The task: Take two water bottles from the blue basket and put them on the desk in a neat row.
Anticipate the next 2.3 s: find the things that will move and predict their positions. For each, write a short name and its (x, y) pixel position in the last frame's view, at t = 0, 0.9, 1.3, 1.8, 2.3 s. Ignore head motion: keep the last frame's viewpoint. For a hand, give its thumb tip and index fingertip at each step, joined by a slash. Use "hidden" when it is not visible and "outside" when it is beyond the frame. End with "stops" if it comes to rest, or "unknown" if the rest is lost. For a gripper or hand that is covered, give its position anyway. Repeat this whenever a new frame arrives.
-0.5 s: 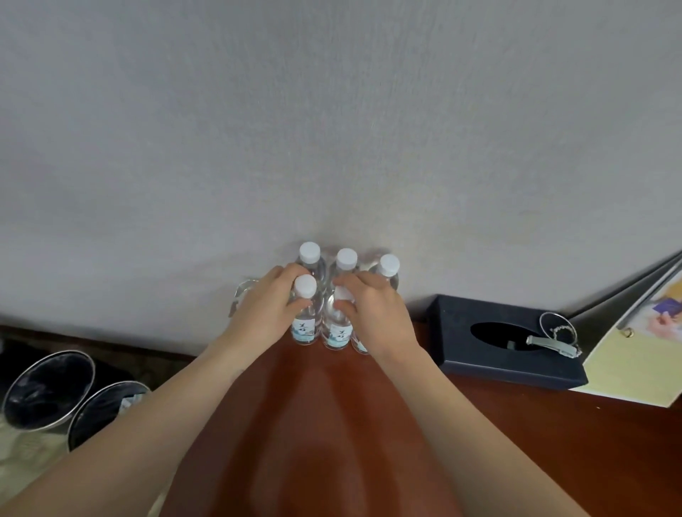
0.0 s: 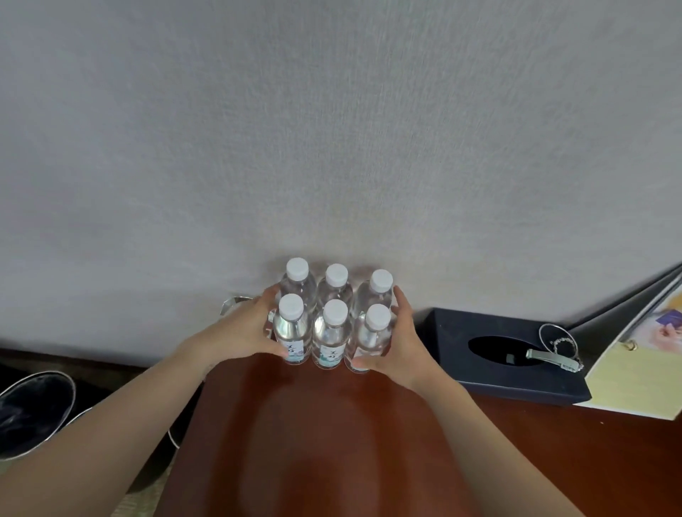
bunch of six clear water bottles with white caps: (336, 314) (351, 316) (370, 319) stops
left hand: (291, 358)/(291, 287) (311, 359)/(309, 281) (328, 357)/(322, 282) (330, 359)/(323, 281) (350, 355)/(320, 260)
right hand: (348, 365)/(392, 286) (369, 365)/(398, 285) (388, 365)/(418, 287) (390, 365)/(423, 287) (397, 358)/(442, 279)

